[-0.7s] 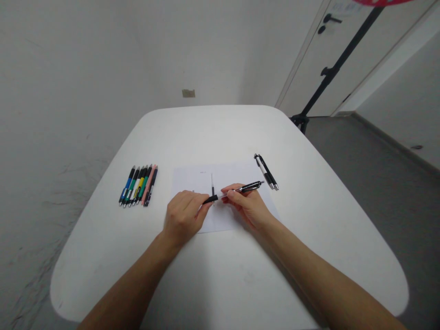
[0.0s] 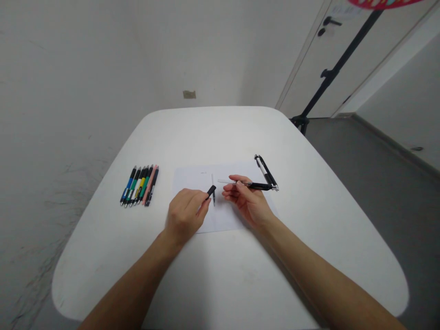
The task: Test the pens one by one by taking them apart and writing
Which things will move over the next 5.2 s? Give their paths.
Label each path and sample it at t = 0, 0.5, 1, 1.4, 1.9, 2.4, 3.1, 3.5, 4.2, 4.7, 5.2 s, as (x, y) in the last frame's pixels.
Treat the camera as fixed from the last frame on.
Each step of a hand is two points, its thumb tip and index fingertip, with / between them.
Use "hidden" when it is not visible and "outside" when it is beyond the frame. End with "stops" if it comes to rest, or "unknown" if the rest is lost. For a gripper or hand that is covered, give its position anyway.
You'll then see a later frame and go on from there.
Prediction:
clear pen barrel with black clip: (244, 185) (232, 196) (237, 192) (234, 196) (230, 198) (222, 199) (218, 201) (220, 200) (232, 192) (242, 184) (238, 189)
black rubber pen grip: (210, 192) (211, 195) (219, 192) (220, 192) (218, 194) (211, 196) (208, 199) stops
thin ink refill: (213, 189) (213, 189) (213, 189) (212, 190) (205, 190) (197, 193) (203, 194) stops
left hand: (207, 198)/(209, 200) (212, 204)/(213, 211) (216, 206)/(212, 208) (215, 203)/(207, 205) (203, 202)/(200, 207) (198, 206)/(195, 213) (199, 205)/(195, 213) (198, 202)/(195, 210) (206, 198)/(207, 197) (200, 194)/(200, 194) (197, 193)/(200, 193)
right hand: (236, 182)/(231, 178) (216, 205)/(219, 187) (220, 199)/(224, 186) (222, 200)/(223, 188) (221, 202)/(221, 190) (214, 203)/(210, 192) (214, 206)/(207, 194) (213, 204)/(210, 192) (223, 193)/(226, 192) (234, 185)/(236, 185) (232, 192)/(231, 189)

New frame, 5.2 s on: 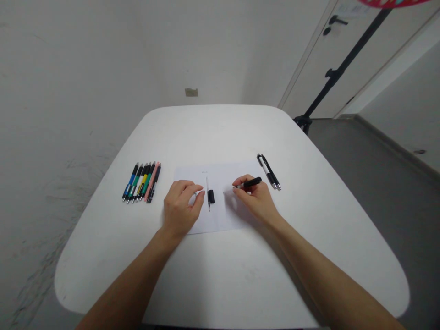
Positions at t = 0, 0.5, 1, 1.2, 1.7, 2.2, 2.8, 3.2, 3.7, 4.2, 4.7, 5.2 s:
clear pen barrel with black clip: (241, 186) (239, 182) (235, 181) (229, 184) (232, 181) (223, 189) (228, 192) stops
left hand: (200, 190)/(203, 190) (200, 189)/(202, 190) (194, 187)/(197, 189) (194, 188)/(196, 188) (189, 185)/(191, 184) (180, 181)/(184, 179) (176, 183)/(184, 184) (171, 185)/(178, 187) (173, 186)/(180, 191) (184, 185)/(186, 184) (201, 197)/(201, 183) (213, 202)/(210, 185)
right hand: (235, 189)/(234, 187) (234, 181)/(232, 173) (230, 185)/(231, 176) (226, 189)/(224, 185) (229, 186)/(230, 171) (224, 192)/(219, 185) (240, 186)/(236, 183) (242, 185)/(236, 186) (232, 189)/(226, 189) (225, 195)/(222, 191) (224, 196)/(222, 189) (226, 195)/(224, 187)

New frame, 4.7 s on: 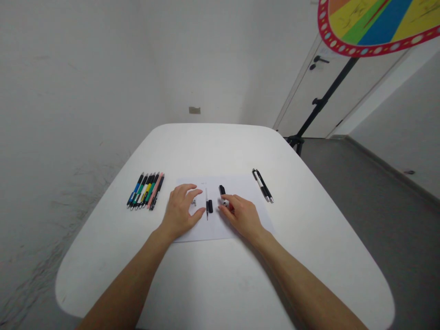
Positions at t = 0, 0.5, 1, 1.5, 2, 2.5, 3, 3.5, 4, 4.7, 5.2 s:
clear pen barrel with black clip: (224, 202) (225, 201) (227, 200) (229, 193) (237, 186) (239, 189) (234, 193) (231, 197) (237, 191) stops
black rubber pen grip: (210, 206) (210, 206) (211, 206) (211, 201) (211, 201) (213, 202) (214, 200) (213, 201) (222, 194) stops
thin ink refill: (207, 204) (207, 204) (207, 204) (207, 204) (207, 204) (207, 204) (207, 204) (207, 204) (207, 204) (215, 204) (219, 208)
left hand: (201, 206)/(202, 193) (211, 212)/(209, 196) (212, 212)/(211, 200) (211, 208)/(212, 197) (207, 206)/(209, 203) (208, 205)/(212, 202) (208, 204)/(211, 202) (208, 203)/(210, 201) (214, 211)/(204, 209) (208, 211)/(206, 212) (202, 211)/(206, 213)
right hand: (221, 206)/(220, 200) (223, 206)/(222, 198) (227, 205)/(223, 197) (229, 193)/(230, 183) (233, 190)/(234, 181) (234, 191)/(236, 188) (227, 199)/(228, 195) (222, 203)/(225, 198) (232, 193)/(233, 191) stops

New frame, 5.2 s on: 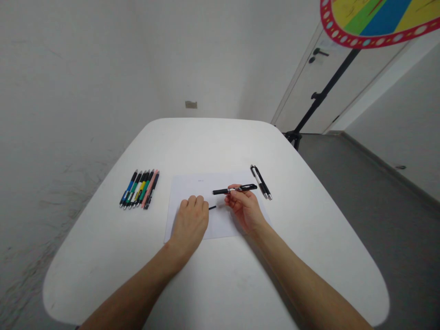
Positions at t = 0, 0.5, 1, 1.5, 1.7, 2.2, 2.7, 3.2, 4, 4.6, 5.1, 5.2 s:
clear pen barrel with black clip: (235, 190) (241, 187) (236, 189) (247, 185) (247, 185) (242, 187) (228, 194) (231, 192) stops
black rubber pen grip: (220, 192) (226, 187) (221, 191) (234, 186) (235, 186) (228, 189) (213, 200) (218, 196) stops
thin ink refill: (217, 206) (214, 201) (222, 202) (207, 191) (207, 190) (209, 193) hidden hidden hidden hidden hidden hidden
silver pen tip cone: hidden hidden hidden hidden (191, 201) (191, 201) (191, 201) (191, 201) (190, 200) (195, 194) (202, 199) (202, 198)
left hand: (199, 210)/(203, 211) (195, 207)/(199, 208) (205, 207)/(211, 205) (192, 195)/(193, 195) (190, 193)/(191, 194) (193, 196)/(195, 196) (205, 205)/(208, 200) (192, 199)/(193, 187) (193, 202)/(192, 199) (194, 195)/(194, 193) (201, 201)/(200, 201) (200, 200)/(198, 201)
right hand: (230, 190)/(231, 188) (236, 188)/(238, 186) (231, 189)/(231, 187) (243, 183)/(244, 185) (243, 183)/(243, 185) (237, 185)/(238, 187) (223, 195)/(223, 194) (228, 191)/(227, 192) stops

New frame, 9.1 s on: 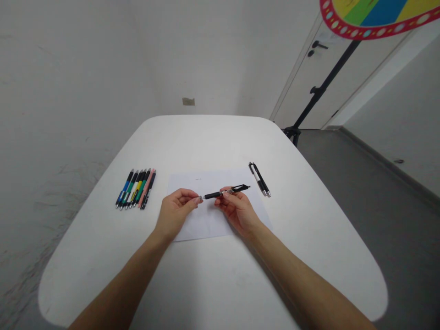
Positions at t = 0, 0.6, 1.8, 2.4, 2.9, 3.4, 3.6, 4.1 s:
left hand: (201, 199)/(197, 197) (200, 201)/(198, 201) (201, 203)/(201, 195) (202, 203)/(200, 195) (202, 205)/(202, 200) (203, 203)/(202, 204) (203, 203)/(203, 206) (203, 204)/(204, 207)

